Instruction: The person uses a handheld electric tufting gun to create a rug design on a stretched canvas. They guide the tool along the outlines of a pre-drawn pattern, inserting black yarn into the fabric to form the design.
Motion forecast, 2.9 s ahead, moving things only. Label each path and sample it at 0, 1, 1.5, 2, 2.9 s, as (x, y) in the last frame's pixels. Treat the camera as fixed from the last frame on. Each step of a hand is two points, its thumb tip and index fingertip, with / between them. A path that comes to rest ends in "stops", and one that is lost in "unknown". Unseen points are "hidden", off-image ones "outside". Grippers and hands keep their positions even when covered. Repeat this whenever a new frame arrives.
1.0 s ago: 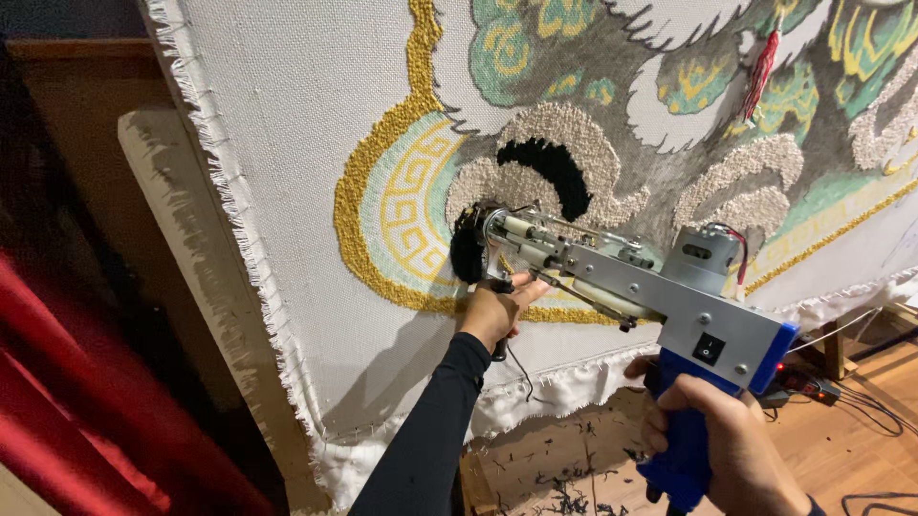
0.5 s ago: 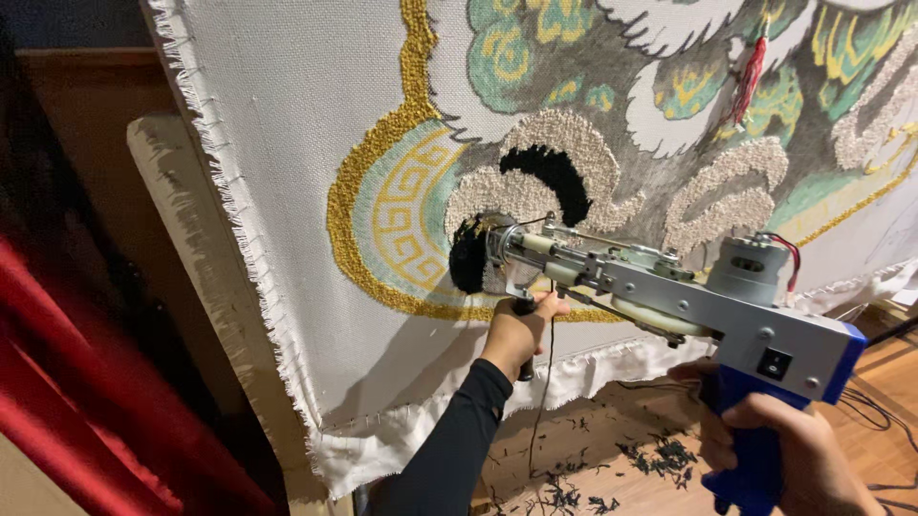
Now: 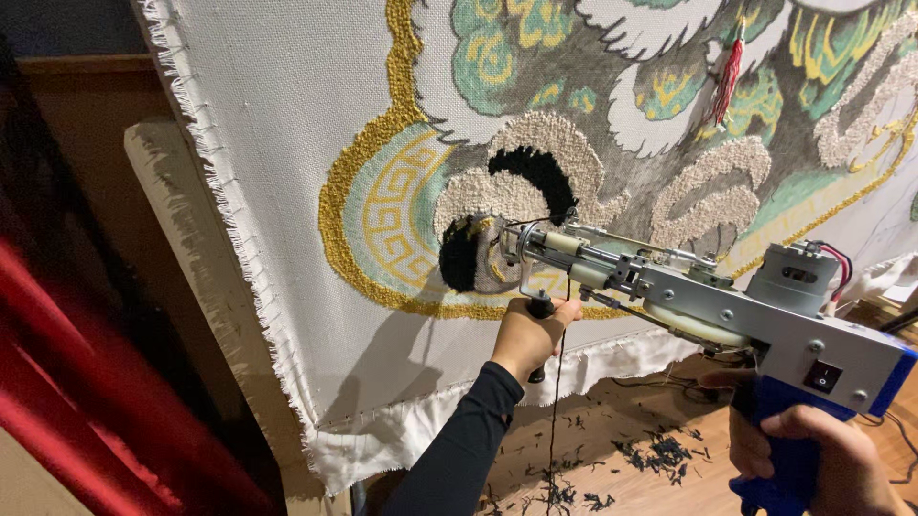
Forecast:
silver and blue tufting gun: (753, 327) (676, 346) (669, 345) (640, 342) (623, 336)
left hand: (577, 305)/(578, 315) (552, 345)/(554, 354) (548, 342)/(548, 345) (538, 334)/(539, 339) (524, 330)/(522, 340)
right hand: (775, 422)/(725, 399) (709, 424)/(666, 398) (699, 420)/(658, 395) (659, 410)/(656, 433) (630, 397)/(613, 380)

